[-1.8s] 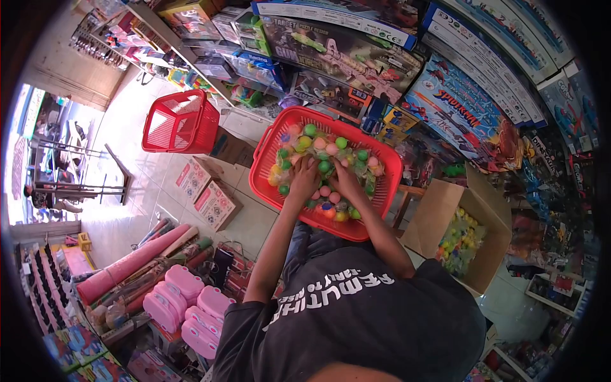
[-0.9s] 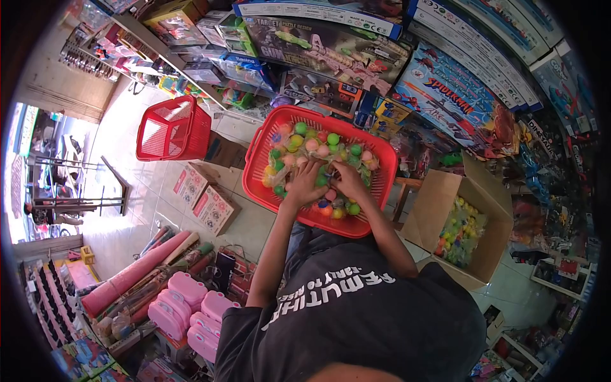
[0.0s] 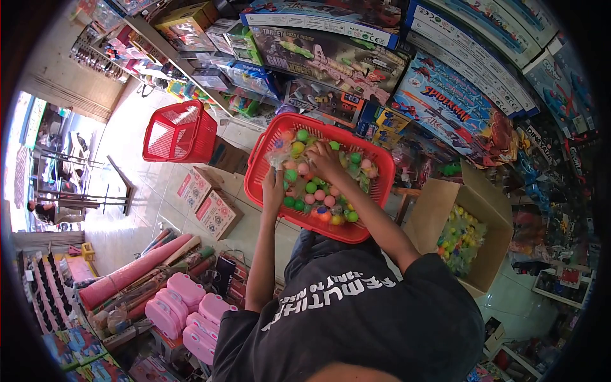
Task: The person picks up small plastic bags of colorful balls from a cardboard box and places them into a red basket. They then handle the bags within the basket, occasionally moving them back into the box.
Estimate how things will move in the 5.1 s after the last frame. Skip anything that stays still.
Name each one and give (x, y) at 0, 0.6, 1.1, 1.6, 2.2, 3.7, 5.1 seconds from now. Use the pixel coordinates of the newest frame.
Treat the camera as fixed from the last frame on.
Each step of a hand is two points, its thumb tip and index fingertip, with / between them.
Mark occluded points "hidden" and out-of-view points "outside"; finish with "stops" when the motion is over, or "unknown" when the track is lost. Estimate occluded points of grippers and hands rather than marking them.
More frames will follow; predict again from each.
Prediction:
clear bag with green ball: (280, 159) (284, 169) (289, 178) (323, 238) (370, 279) (450, 240) (464, 234)
clear bag with peach-pink balls: (305, 167) (307, 167) (322, 196) (332, 239) (384, 278) (467, 226) (441, 199)
left hand: (282, 167)/(283, 166) (283, 171)/(287, 171) (283, 178)/(290, 176) (328, 223)/(325, 226) (385, 278)/(381, 274) (456, 226)/(456, 221) (471, 223)/(467, 222)
right hand: (313, 162)/(308, 152) (322, 164)/(322, 156) (331, 187)/(334, 183) (345, 235)/(345, 225) (394, 277)/(398, 268) (469, 233)/(473, 233) (464, 230)/(459, 221)

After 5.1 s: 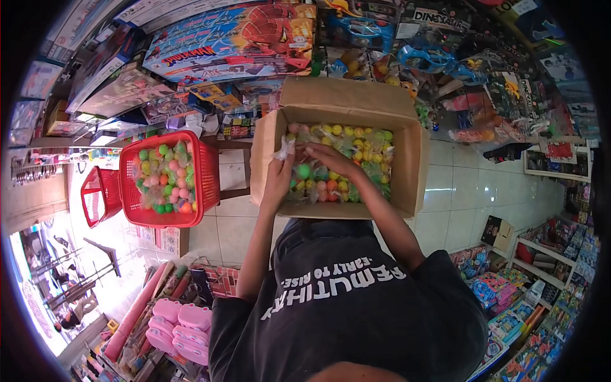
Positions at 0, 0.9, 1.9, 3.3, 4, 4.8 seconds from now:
clear bag with green ball: (298, 166) hidden hidden (295, 199) (295, 199) hidden
left hand: (293, 150)/(300, 148) (302, 190)/(298, 190) (313, 203)/(301, 200) (279, 248)/(282, 239) (295, 267)/(294, 266) (226, 272)/(230, 267)
right hand: (306, 158)/(301, 150) (304, 199)/(302, 188) (305, 197)/(301, 190) (368, 232)/(359, 229) (344, 238)/(345, 236) (231, 252)/(232, 248)

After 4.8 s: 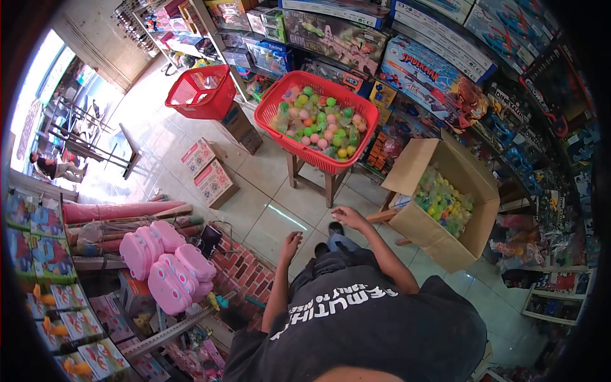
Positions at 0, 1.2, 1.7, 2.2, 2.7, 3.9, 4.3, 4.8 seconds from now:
clear bag with pink and green balls: hidden (295, 109) (307, 111) (313, 115) (314, 122) (371, 183) (414, 219) (433, 215)
left hand: (300, 234)/(302, 234) (294, 126)/(292, 119) (294, 122)/(293, 113) (296, 121)/(303, 101) (305, 122)/(311, 114) (369, 186)/(373, 174) (414, 227)/(413, 218) (433, 225)/(432, 214)
right hand: (333, 216)/(332, 214) (301, 118)/(301, 103) (304, 113)/(308, 105) (326, 107)/(320, 109) (323, 117)/(316, 120) (375, 186)/(379, 187) (422, 227)/(422, 221) (436, 231)/(439, 220)

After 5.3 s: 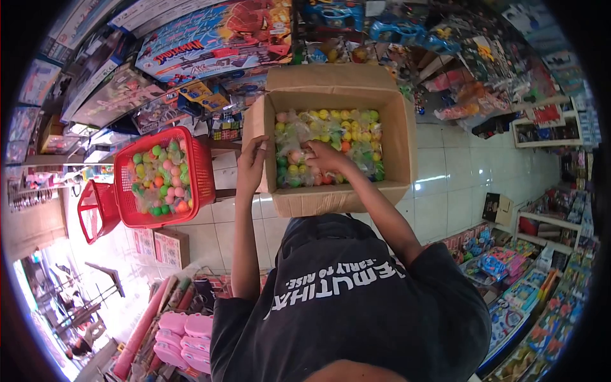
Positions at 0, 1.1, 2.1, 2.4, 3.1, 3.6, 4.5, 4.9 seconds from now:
left hand: (265, 148)/(267, 139) (293, 174)/(292, 175) (290, 180)/(288, 176) (292, 227)/(298, 226) (273, 257)/(274, 256) (242, 271)/(245, 269) (136, 208)/(127, 202) (138, 204)/(137, 202)
right hand: (308, 162)/(303, 146) (299, 171)/(298, 162) (326, 174)/(321, 167) (355, 224)/(351, 226) (326, 220)/(329, 219) (255, 241)/(258, 237) (146, 204)/(145, 199) (148, 206)/(143, 198)

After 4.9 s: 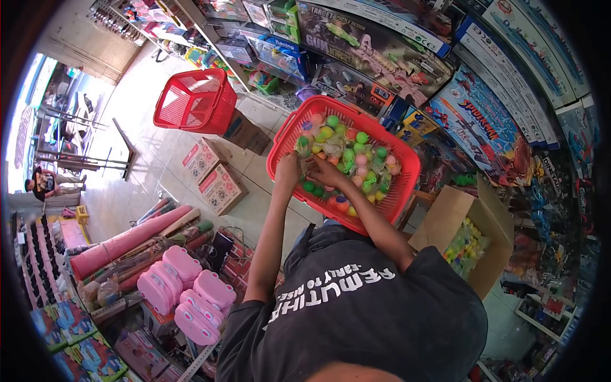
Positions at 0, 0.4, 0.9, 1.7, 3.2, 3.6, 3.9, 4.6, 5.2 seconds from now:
clear bag with yellow balls: (304, 164) (301, 166) (319, 174) (317, 182) (359, 264) (410, 268) (443, 254) (438, 254) (435, 254)
clear bag with pink balls: hidden hidden hidden (360, 180) (377, 263) (426, 270) (461, 258) (452, 236) (439, 237)
left hand: (297, 162)/(296, 158) (298, 161)/(297, 155) (315, 179)/(311, 163) (316, 183)/(315, 179) (366, 265)/(367, 250) (416, 268)/(418, 253) (452, 254)/(450, 246) (442, 252)/(439, 247) (440, 252)/(437, 247)
right hand: (308, 175)/(306, 161) (310, 175)/(308, 153) (318, 186)/(322, 170) (355, 191)/(355, 176) (375, 275)/(379, 267) (428, 276)/(432, 272) (465, 263)/(469, 260) (457, 237)/(460, 232) (441, 242)/(440, 235)

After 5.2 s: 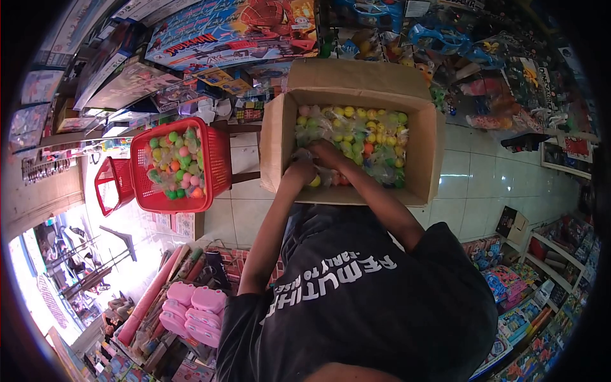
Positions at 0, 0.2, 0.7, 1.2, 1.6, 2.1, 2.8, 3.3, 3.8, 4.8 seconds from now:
clear bag with yellow balls: (312, 177) (312, 165) (314, 136) (312, 135) (308, 141) (308, 145) (306, 144) (306, 144) hidden hidden
left hand: (315, 171)/(313, 167) (309, 159)/(303, 157) (312, 139)/(309, 135) (315, 146)/(304, 133) (322, 182)/(319, 171) (320, 175)/(316, 166) (306, 170)/(309, 162) (261, 202)/(267, 200) (257, 234)/(260, 233) (186, 242)/(187, 237)
right hand: (311, 160)/(305, 153) (311, 163)/(304, 156) (320, 160)/(312, 148) (320, 138)/(319, 127) (311, 151)/(311, 135) (316, 152)/(307, 142) (327, 151)/(320, 140) (320, 197)/(317, 199) (276, 224)/(274, 219) (191, 237)/(194, 234)

